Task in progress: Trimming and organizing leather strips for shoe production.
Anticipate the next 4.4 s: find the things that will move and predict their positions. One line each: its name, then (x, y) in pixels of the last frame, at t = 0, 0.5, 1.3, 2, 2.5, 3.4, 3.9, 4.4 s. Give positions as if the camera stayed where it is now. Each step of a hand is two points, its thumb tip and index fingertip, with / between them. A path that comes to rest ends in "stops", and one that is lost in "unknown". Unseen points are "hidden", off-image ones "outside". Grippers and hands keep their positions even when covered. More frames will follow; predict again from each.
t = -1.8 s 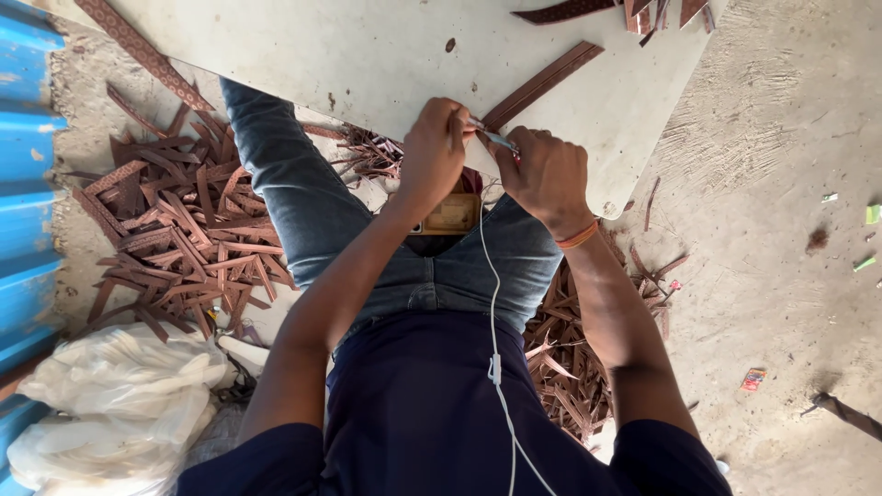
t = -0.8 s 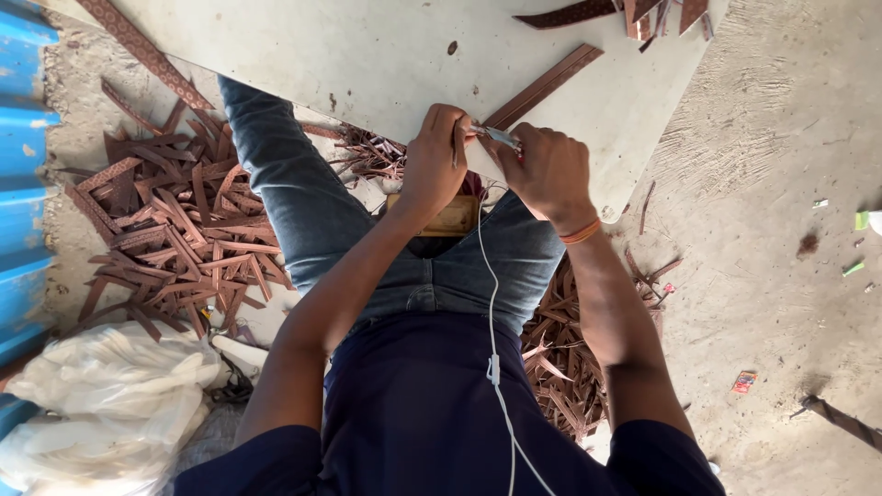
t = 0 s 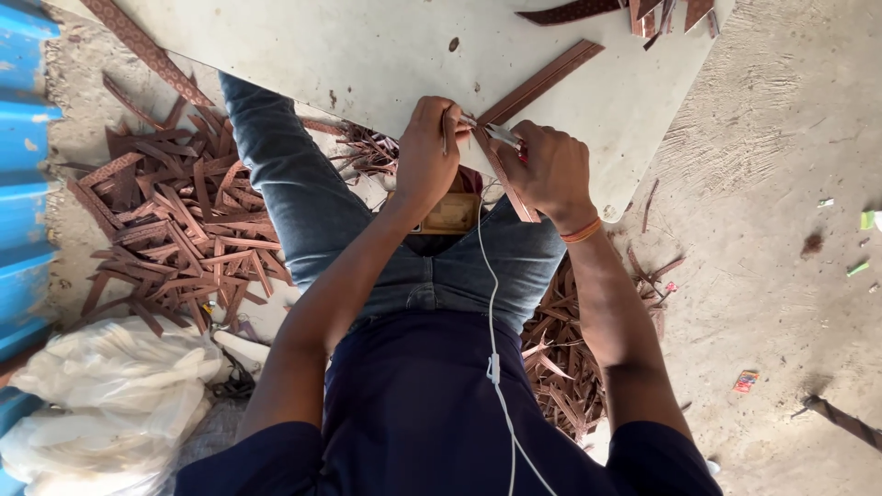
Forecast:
small red-handled thread snips: (502, 135) (493, 128) (509, 132) (355, 229) (576, 140) (555, 140) (583, 115) (514, 123)
brown V-shaped leather strap: (482, 125) (485, 125) (480, 126) (356, 121) hidden hidden hidden hidden
brown V-shaped leather strap: hidden hidden hidden hidden hidden (547, 72) (477, 110) (480, 104)
left hand: (455, 112)/(456, 115) (451, 107)/(456, 113) (438, 108)/(451, 114) (367, 168)/(359, 152) (422, 5)/(416, 27) (498, 180)/(498, 171) (486, 137)/(494, 140) (484, 126)/(480, 102)
right hand: (501, 140)/(518, 142) (498, 134)/(509, 146) (499, 145)/(511, 148) (366, 233)/(366, 203) (536, 122)/(532, 117) (547, 123)/(533, 111) (541, 118)/(553, 106) (526, 125)/(522, 100)

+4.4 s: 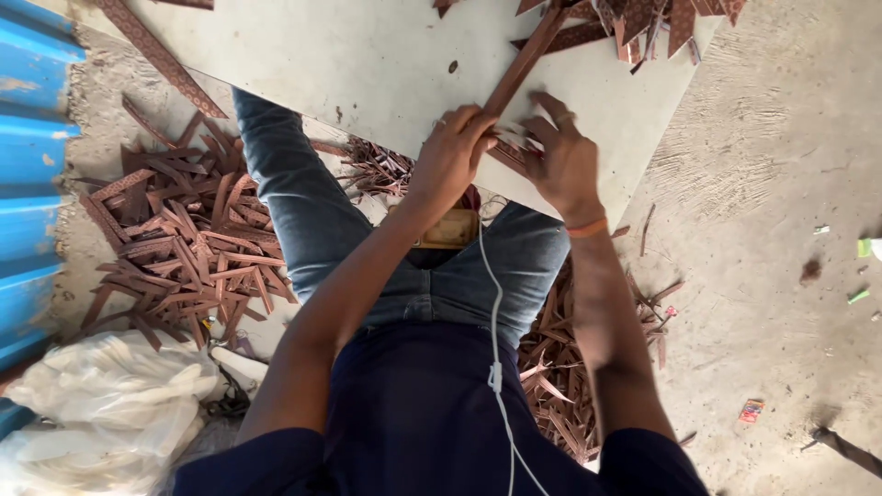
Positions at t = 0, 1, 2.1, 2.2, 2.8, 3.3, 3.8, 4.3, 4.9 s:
small red-handled thread snips: (521, 139) (511, 161) (513, 158) (513, 157) (514, 155) (516, 152) (513, 153) stops
brown V-shaped leather strap: (489, 121) (499, 136) stops
left hand: (493, 142)/(489, 120) (501, 143)/(495, 141) (500, 136)/(490, 138) (502, 137)/(491, 138) (492, 132)/(488, 132) (490, 132)/(484, 132) (498, 154)/(488, 147) (494, 139)/(484, 139) (484, 132)/(480, 135)
right hand: (533, 141)/(529, 118) (517, 166)/(529, 180) (512, 159)/(530, 171) (511, 157)/(529, 171) (510, 155)/(527, 169) (513, 152)/(532, 166) (511, 149)/(529, 169) (511, 158)/(532, 169) (506, 160)/(526, 166)

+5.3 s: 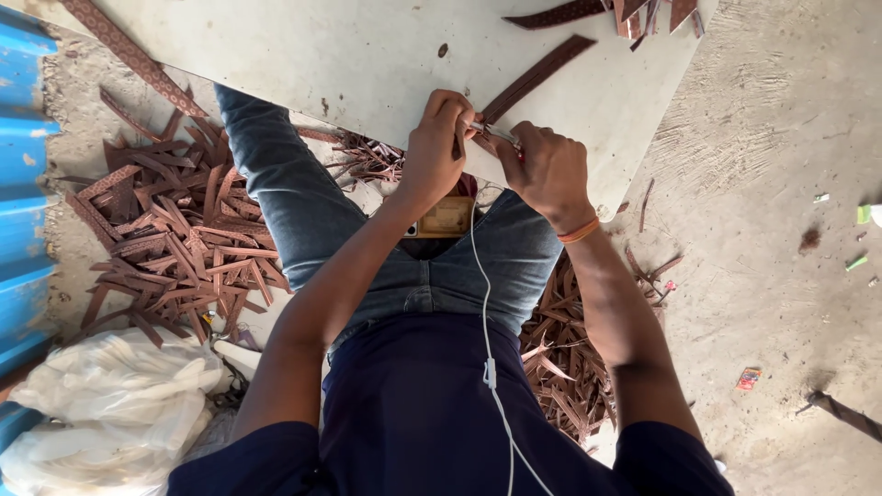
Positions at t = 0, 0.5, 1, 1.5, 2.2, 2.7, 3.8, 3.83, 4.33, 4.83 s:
small red-handled thread snips: (500, 134) (499, 134) (499, 140) (484, 131) (488, 135) (487, 134) (399, 207) (371, 220) (513, 140) (514, 146)
brown V-shaped leather strap: (487, 118) (485, 120) (479, 125) (476, 123) (474, 123) (474, 124) (356, 142) (324, 196) hidden hidden
left hand: (472, 115)/(468, 119) (478, 129)/(469, 125) (458, 126)/(456, 119) (452, 116)/(449, 115) (444, 116)/(442, 114) (441, 109)/(442, 119) (381, 178)/(375, 160) (391, 181)/(386, 161) (577, 364)/(593, 349) outside
right hand: (499, 136)/(518, 143) (495, 138)/(518, 150) (492, 143)/(516, 154) (487, 139)/(509, 156) (481, 138)/(505, 150) (479, 138)/(502, 148) (413, 182)/(416, 165) (396, 192)/(393, 172) (492, 129)/(492, 132) (492, 130)/(494, 133)

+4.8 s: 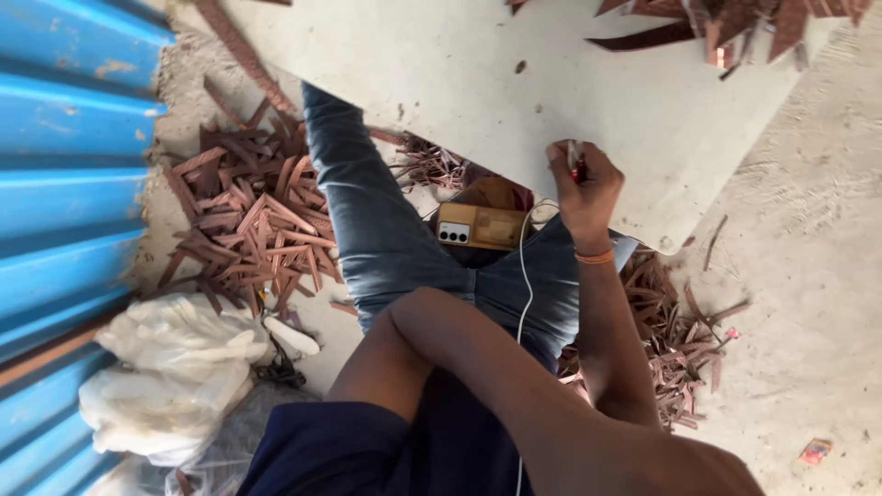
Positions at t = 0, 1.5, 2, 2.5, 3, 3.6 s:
left hand: outside (722, 381)/(795, 367) (624, 273)/(651, 262) (440, 188)/(440, 206) (487, 192)/(491, 167) (497, 201)/(502, 177)

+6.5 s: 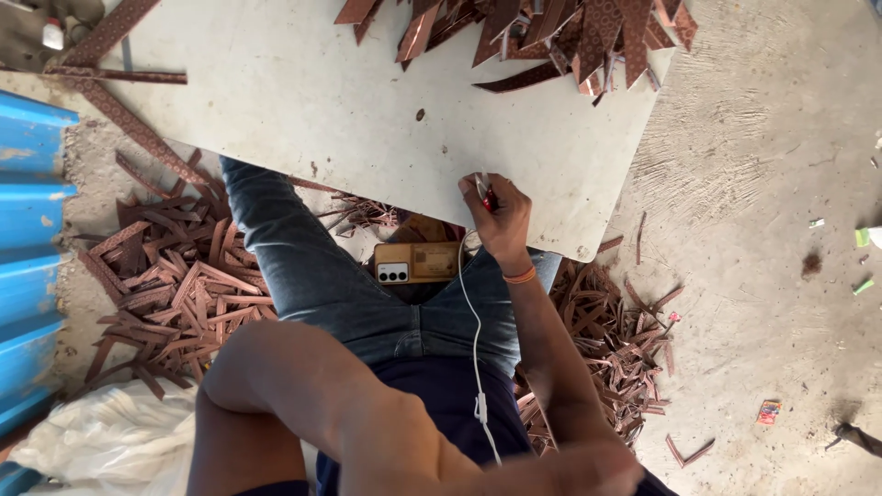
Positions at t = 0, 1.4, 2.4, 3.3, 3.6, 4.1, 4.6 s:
small red-handled thread snips: (487, 193) (482, 197) (486, 193) (524, 229) (526, 227) (522, 216) (494, 214)
brown V-shaped leather strap: hidden hidden (385, 21) (479, 211) (484, 204) (467, 195) (461, 188)
left hand: (596, 493)/(570, 439) outside (377, 27)/(373, 11) (478, 214)/(478, 190) (480, 200)/(481, 174) (468, 191)/(458, 158) (464, 206)/(475, 187)
right hand: (466, 183)/(469, 182) (466, 182)/(470, 181) (469, 186)/(477, 187) (508, 221)/(513, 206) (519, 229)/(522, 207) (513, 211)/(522, 202) (472, 208)/(481, 207)

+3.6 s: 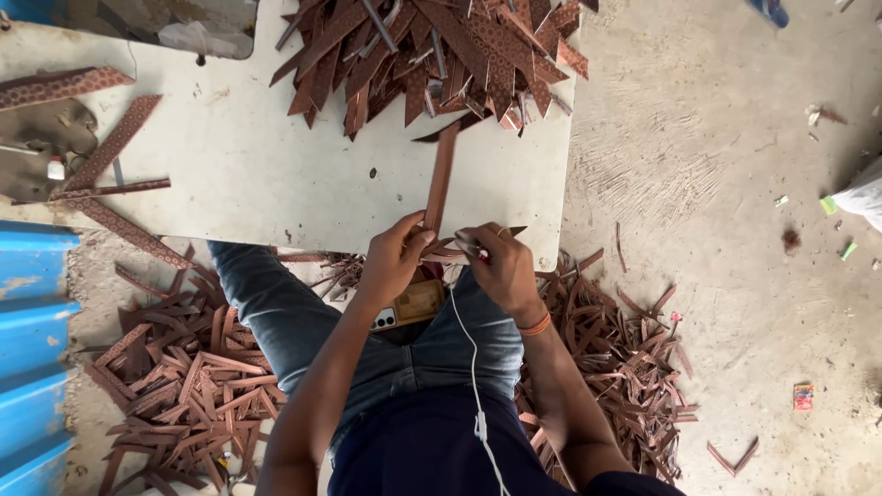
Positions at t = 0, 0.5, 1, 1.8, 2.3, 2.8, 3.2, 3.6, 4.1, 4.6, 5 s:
small red-handled thread snips: (471, 247) (468, 239) (442, 243) (467, 241) (474, 238) (454, 242) (439, 236) (435, 235) (441, 234) (434, 235) (430, 231)
brown V-shaped leather strap: (431, 237) (416, 233) stops
left hand: (429, 234)/(426, 212) (418, 230)/(403, 204) (418, 243)/(422, 224) (423, 240)/(423, 230) (426, 233)/(420, 229) (413, 232)/(414, 223) (412, 231)/(415, 221) (412, 232)/(415, 223) (423, 234)/(420, 226) (410, 233)/(409, 234) (418, 238)/(415, 238)
right hand: (466, 251)/(462, 230) (459, 237)/(465, 227) (420, 242)/(430, 240) (457, 238)/(467, 235) (457, 236)/(474, 241) (443, 242)/(454, 230) (434, 240)/(454, 239) (432, 237)/(454, 240) (436, 234)/(455, 236) (427, 237)/(453, 238) (427, 234)/(450, 237)

